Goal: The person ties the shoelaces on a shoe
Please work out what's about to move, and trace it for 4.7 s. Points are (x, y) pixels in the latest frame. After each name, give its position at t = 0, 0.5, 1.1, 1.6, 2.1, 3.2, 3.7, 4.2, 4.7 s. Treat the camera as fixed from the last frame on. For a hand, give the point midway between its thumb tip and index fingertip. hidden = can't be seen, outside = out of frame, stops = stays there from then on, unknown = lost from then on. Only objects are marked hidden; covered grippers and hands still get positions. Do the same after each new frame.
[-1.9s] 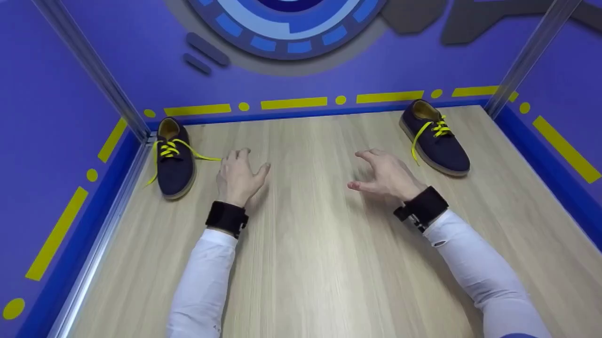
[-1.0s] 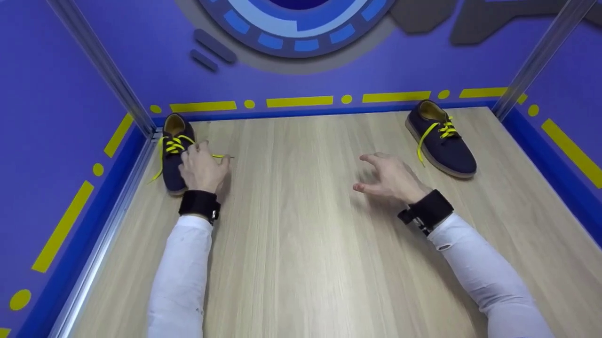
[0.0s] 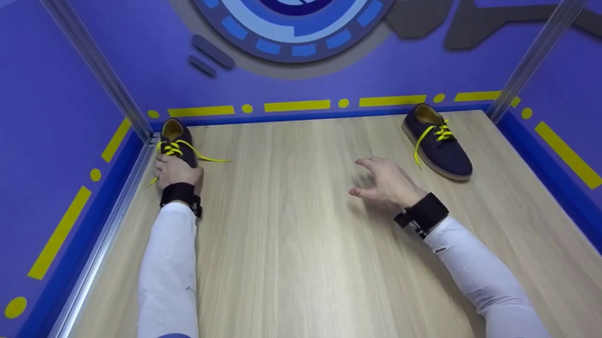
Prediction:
navy shoe with yellow laces: (178, 157) (178, 156) (199, 151) (217, 151) (244, 156) (296, 182) (301, 187) (307, 193) (315, 201)
left hand: (183, 165) (184, 167) (202, 166) (219, 168) (239, 172) (282, 191) (290, 191) (292, 186) (298, 184)
right hand: (355, 180) (354, 180) (348, 181) (343, 180) (340, 181) (332, 176) (327, 185) (325, 201) (335, 209)

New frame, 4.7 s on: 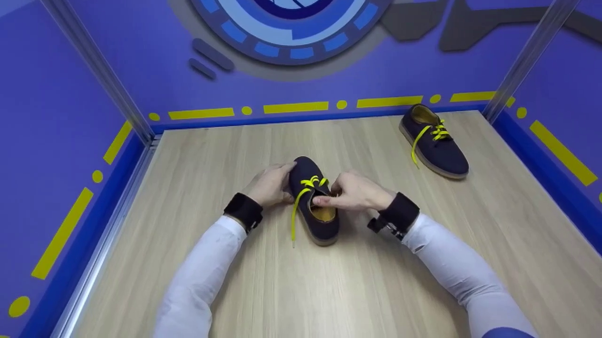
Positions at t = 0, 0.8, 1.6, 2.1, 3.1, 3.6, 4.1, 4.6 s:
left hand: (297, 184) (307, 199) (308, 164) (313, 161) (328, 172) (324, 166) (316, 165) (319, 163)
right hand: (334, 207) (329, 188) (332, 165) (331, 159) (318, 157) (324, 158) (327, 170) (321, 176)

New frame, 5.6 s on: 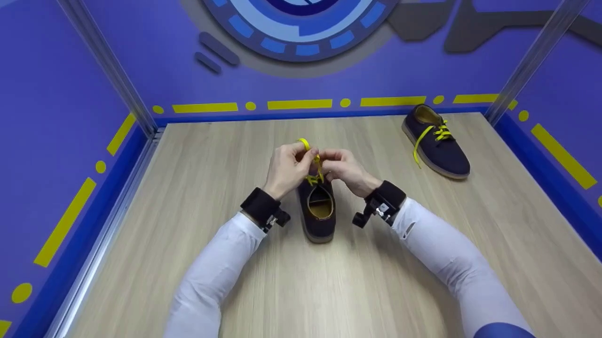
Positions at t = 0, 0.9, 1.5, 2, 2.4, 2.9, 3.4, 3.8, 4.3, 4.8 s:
left hand: (317, 159) (306, 158) (275, 187) (275, 188) (300, 185) (307, 197) (313, 193) (317, 184) stops
right hand: (318, 168) (338, 153) (371, 178) (371, 187) (348, 175) (336, 187) (337, 193) (338, 192) (337, 189) (336, 164)

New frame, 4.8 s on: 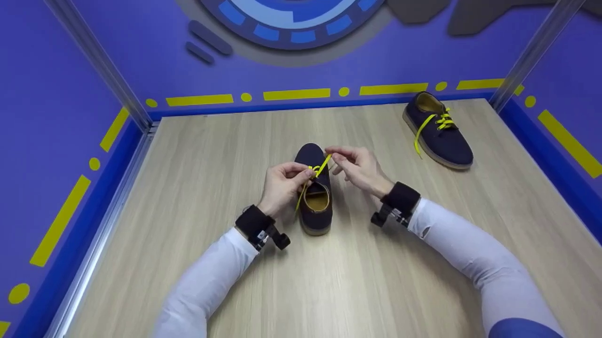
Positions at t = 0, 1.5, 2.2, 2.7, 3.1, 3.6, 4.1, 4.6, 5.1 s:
left hand: (316, 175) (318, 175) (314, 170) (313, 168) (312, 173) (311, 175) (310, 173) (304, 178) (311, 195)
right hand: (334, 156) (303, 160) (315, 173) stops

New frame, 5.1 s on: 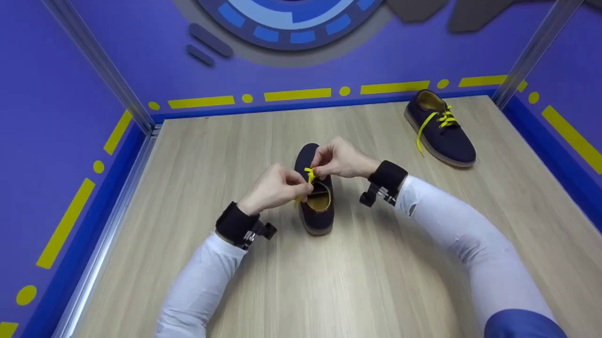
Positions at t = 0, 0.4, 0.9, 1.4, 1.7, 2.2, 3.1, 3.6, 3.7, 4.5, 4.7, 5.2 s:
left hand: (312, 195) (335, 186) (343, 188) (315, 164) (319, 171) (320, 172) (318, 172) (316, 173) (316, 173) (314, 178) (314, 177) (303, 183)
right hand: (319, 175) (317, 176) (320, 175) (321, 174) (320, 173) (319, 171) (314, 175) (319, 178) (319, 178) (325, 174) (325, 174) (336, 179)

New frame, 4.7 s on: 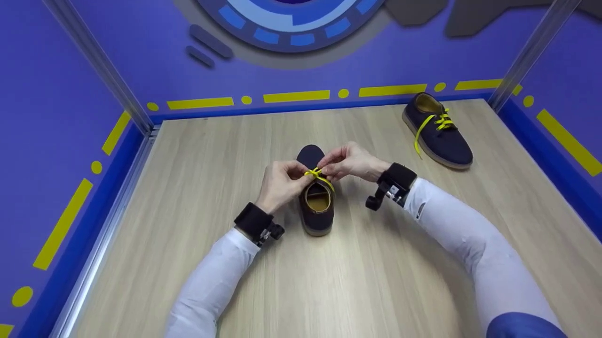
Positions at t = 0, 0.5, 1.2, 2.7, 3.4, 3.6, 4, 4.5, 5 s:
navy shoe with yellow laces: (315, 190) (315, 189) (314, 189) (310, 163) (307, 151) stops
left hand: (314, 179) (302, 184) (307, 185) (306, 166) (304, 154) (304, 154) (300, 154) (298, 163) (312, 175)
right hand: (325, 175) (335, 180) (332, 182) (324, 161) (320, 149) (320, 148) (322, 149) (342, 152) (351, 150)

